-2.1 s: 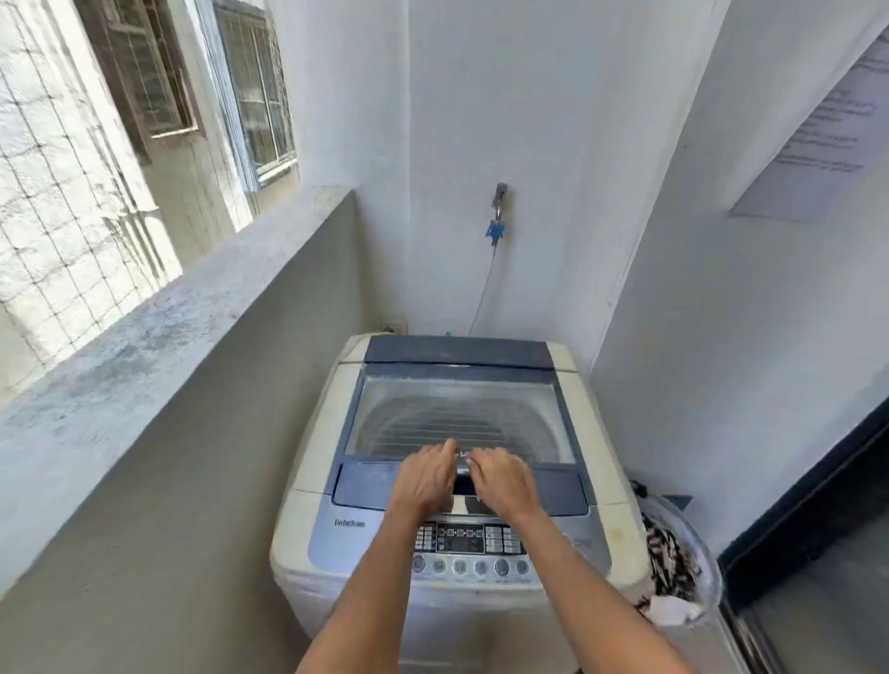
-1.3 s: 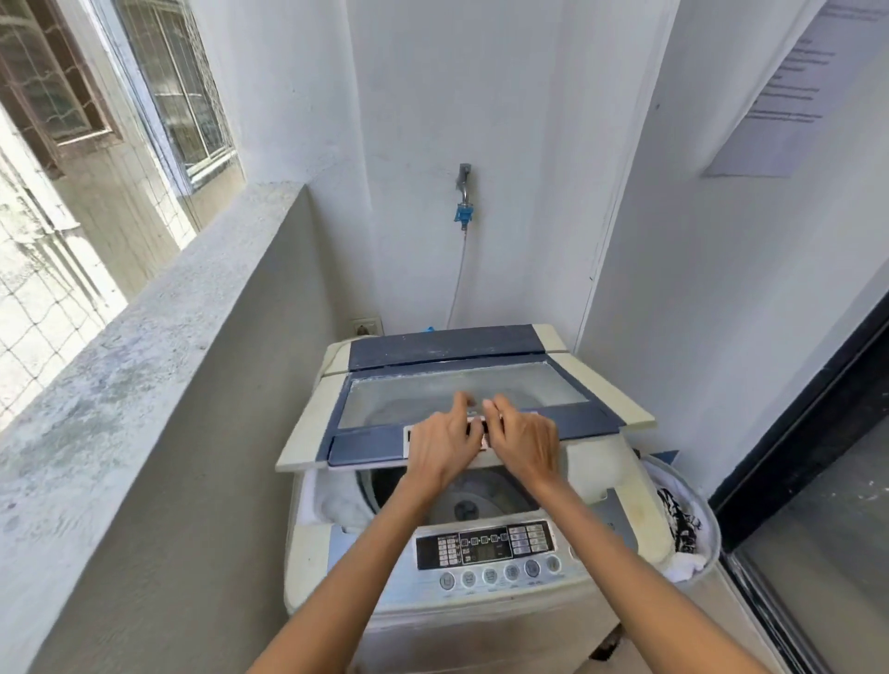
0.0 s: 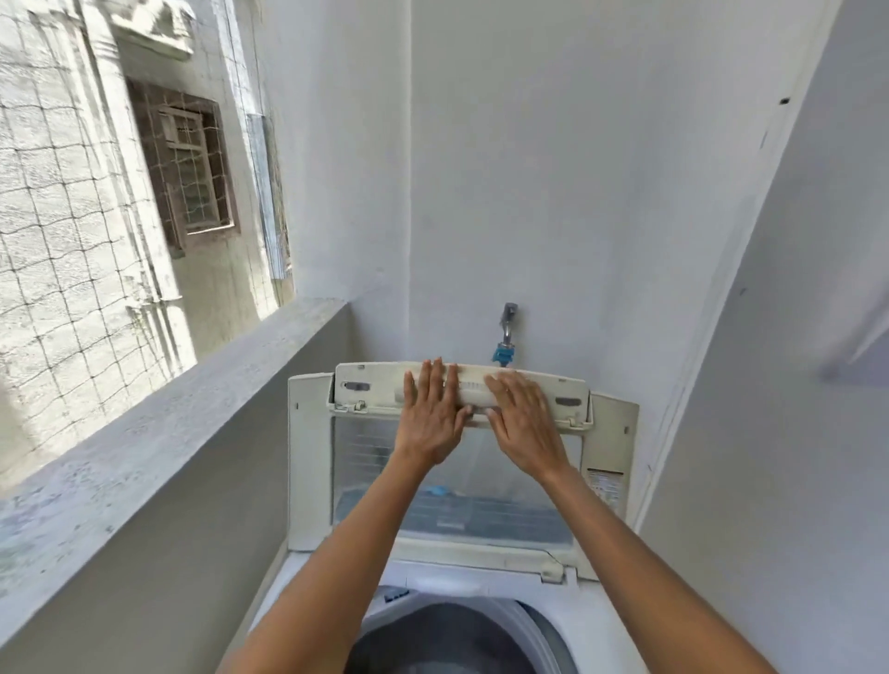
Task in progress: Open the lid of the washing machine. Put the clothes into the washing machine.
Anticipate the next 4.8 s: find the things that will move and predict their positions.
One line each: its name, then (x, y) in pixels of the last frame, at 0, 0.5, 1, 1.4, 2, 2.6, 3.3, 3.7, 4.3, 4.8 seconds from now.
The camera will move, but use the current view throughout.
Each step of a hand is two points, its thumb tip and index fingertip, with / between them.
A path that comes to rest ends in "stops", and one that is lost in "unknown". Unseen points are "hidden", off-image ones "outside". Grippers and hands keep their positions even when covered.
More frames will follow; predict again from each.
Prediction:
washing machine lid: (458, 472) (402, 447) stops
left hand: (469, 402)/(445, 363) outside/(604, 635) outside outside outside outside (788, 554)/(767, 570) outside outside (799, 394)/(789, 393)
right hand: (494, 407)/(493, 380) outside/(642, 661) outside outside outside outside outside outside outside outside

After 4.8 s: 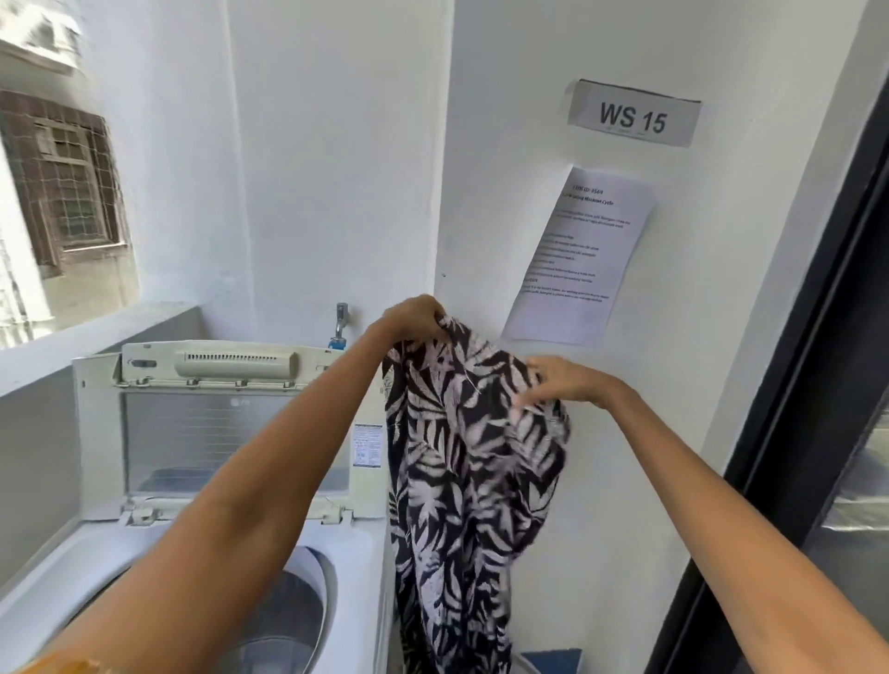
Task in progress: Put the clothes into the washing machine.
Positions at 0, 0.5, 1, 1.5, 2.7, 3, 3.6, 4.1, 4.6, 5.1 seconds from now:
black and white leaf-print pants: (465, 479) (492, 410) (479, 440) (388, 467) (167, 518) (166, 572) outside outside stops
left hand: (445, 339)/(436, 338) (429, 257)/(419, 250) (470, 252)/(477, 257) (346, 331)/(333, 318) (130, 433)/(125, 414) (101, 481)/(121, 464) (167, 624)/(185, 609) (230, 607)/(238, 590) (447, 528)/(452, 524) outside
right hand: (511, 403)/(510, 387) (572, 245)/(586, 259) (470, 406)/(497, 355) (400, 348)/(387, 317) (208, 420)/(201, 379) (173, 595)/(198, 529) (277, 599)/(259, 604) (231, 633)/(233, 620) (452, 536)/(444, 543) outside

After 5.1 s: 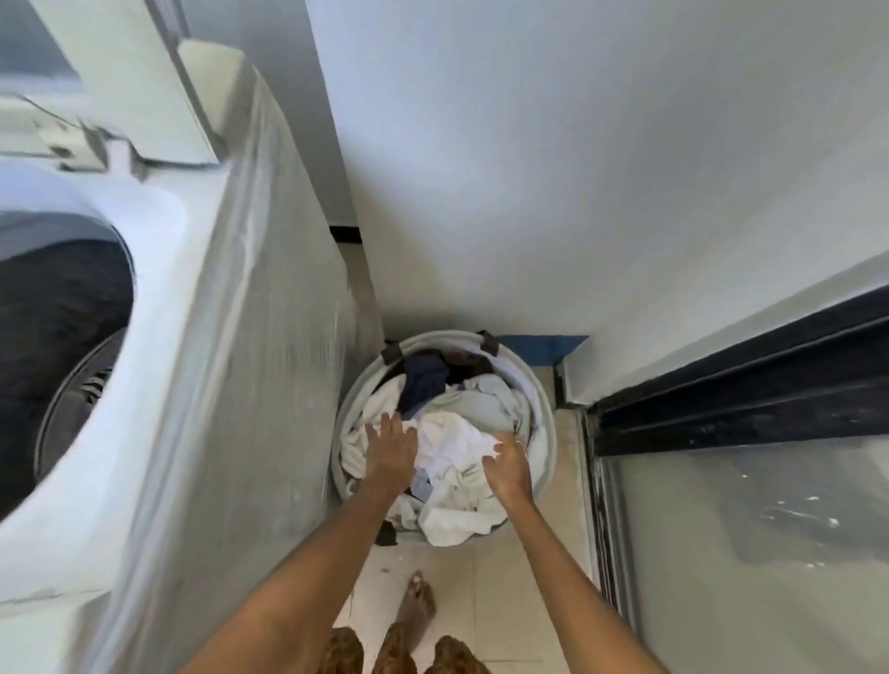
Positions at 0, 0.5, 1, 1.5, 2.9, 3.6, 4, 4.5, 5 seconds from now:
white shirt: (453, 466) (442, 412) hidden hidden hidden hidden hidden outside (25, 344)
left hand: (414, 459)/(408, 424) (508, 243)/(504, 249) unknown
right hand: (488, 461)/(490, 441) (444, 370)/(507, 310) (732, 38)/(671, 83) unknown

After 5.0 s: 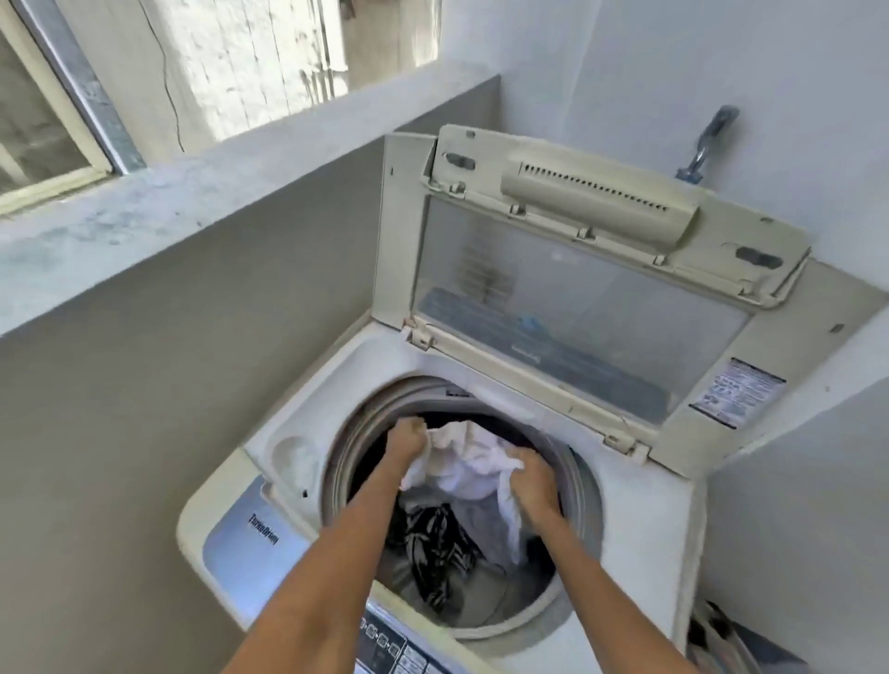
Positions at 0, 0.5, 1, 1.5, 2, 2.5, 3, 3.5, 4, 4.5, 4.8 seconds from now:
white shirt: (468, 479) (438, 484) (442, 498) stops
left hand: (421, 436)/(429, 436) (475, 457)/(484, 466) (831, 540)/(832, 552) outside/(627, 662) (715, 643)/(707, 656) outside outside outside outside outside outside
right hand: (513, 466)/(503, 458) (486, 488)/(487, 482) (840, 559)/(826, 561) outside outside outside outside outside outside outside outside

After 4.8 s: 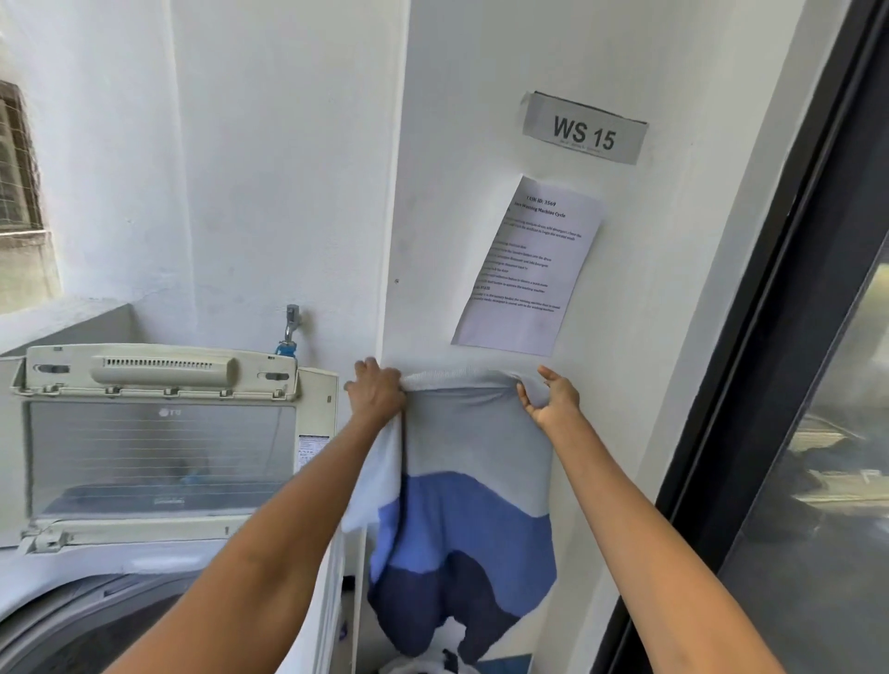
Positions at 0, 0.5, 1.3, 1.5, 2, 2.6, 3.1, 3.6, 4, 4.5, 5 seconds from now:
grey, blue and navy sweater: (461, 507) (464, 504) (323, 365) (231, 344) (123, 609) (114, 666) outside stops
left hand: (391, 392)/(392, 381) (464, 369)/(465, 365) (347, 201)/(349, 222) (259, 155)/(265, 173) (118, 459)/(112, 464) (37, 621)/(26, 633) outside (265, 534)/(274, 531) (420, 639)/(419, 637) outside (435, 609)/(436, 619)
right hand: (534, 378)/(534, 371) (494, 343)/(492, 342) (344, 315)/(341, 318) (286, 290)/(285, 294) (88, 528)/(167, 453) (189, 574)/(203, 558) outside (286, 549)/(282, 545) (431, 662)/(426, 652) outside outside/(461, 640)

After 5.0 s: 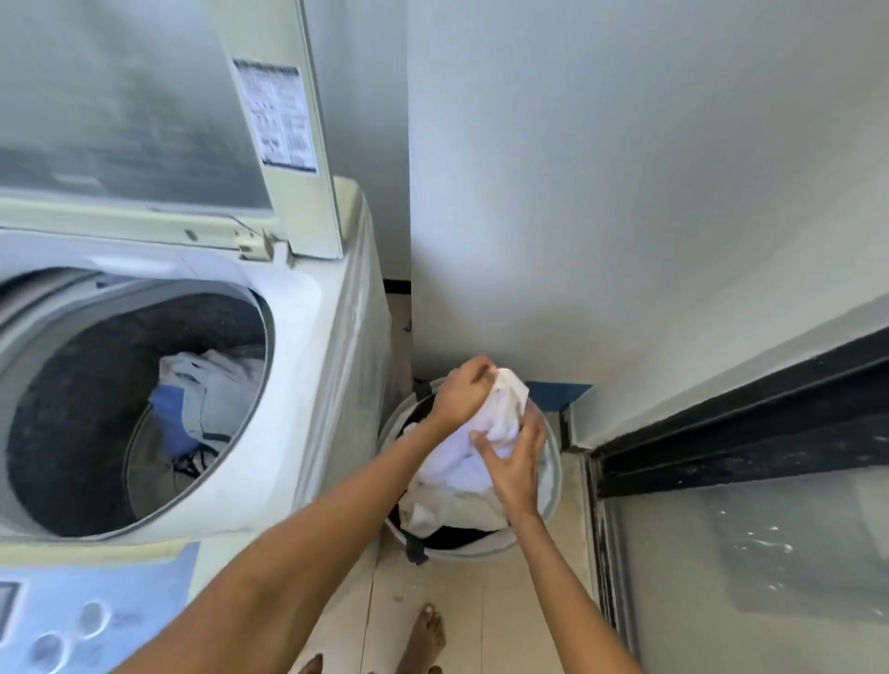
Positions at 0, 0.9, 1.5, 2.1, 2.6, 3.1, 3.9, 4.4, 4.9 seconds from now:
white shirt: (469, 452) (543, 252) (584, 286) (537, 318) (561, 258) (503, 319) (487, 204) outside outside
left hand: (493, 373)/(492, 384) outside outside outside outside outside outside unknown
right hand: (465, 434)/(520, 403) (707, 80)/(721, 49) outside (887, 84)/(833, 146) unknown

